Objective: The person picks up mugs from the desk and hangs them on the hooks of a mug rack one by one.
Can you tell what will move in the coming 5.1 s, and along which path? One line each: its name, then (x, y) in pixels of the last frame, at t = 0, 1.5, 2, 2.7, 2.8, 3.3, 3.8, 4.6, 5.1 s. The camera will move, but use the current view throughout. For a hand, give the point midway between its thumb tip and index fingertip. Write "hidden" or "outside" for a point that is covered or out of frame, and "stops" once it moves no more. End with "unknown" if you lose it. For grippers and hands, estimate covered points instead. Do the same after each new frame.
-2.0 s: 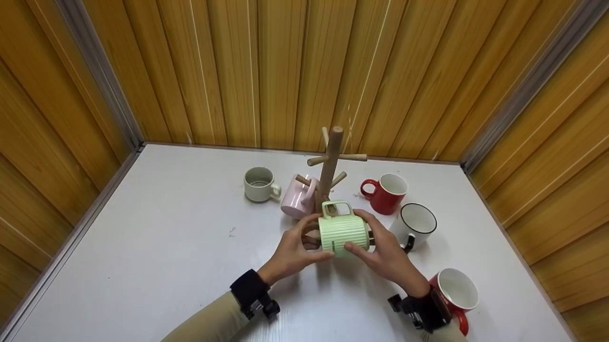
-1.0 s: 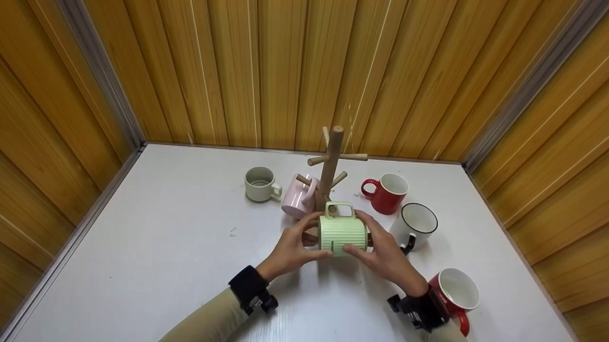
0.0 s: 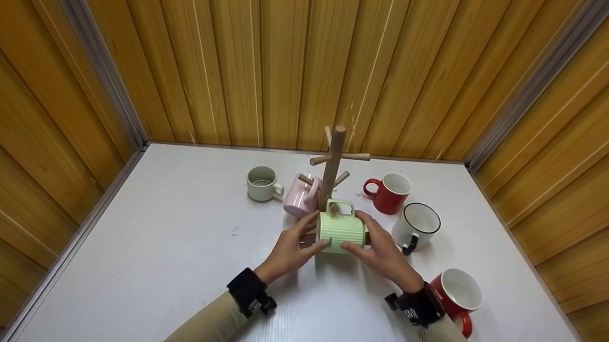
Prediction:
left hand: (329, 229) (322, 237) (322, 237) (323, 239) (323, 239) (320, 235) (324, 212) (339, 194) (337, 195)
right hand: (352, 231) (347, 225) (347, 225) (347, 225) (347, 224) (350, 224) (355, 223) (360, 222) (364, 198)

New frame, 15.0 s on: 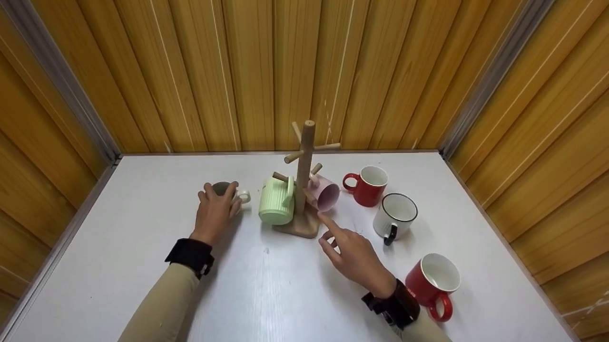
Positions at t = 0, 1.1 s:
cream ribbed mug: (226, 197) (259, 201)
left hand: (244, 194) (262, 188)

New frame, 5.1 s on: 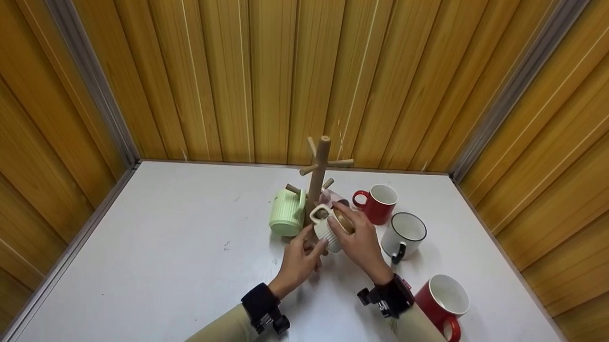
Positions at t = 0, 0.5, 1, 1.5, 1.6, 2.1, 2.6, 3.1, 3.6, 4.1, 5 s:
cream ribbed mug: (329, 227) (326, 226) (324, 225) (320, 225) stops
left hand: (326, 234) (323, 231) (324, 240) (321, 244) (321, 244) (318, 243) (312, 243) (311, 240) (309, 231) (316, 204) (321, 199)

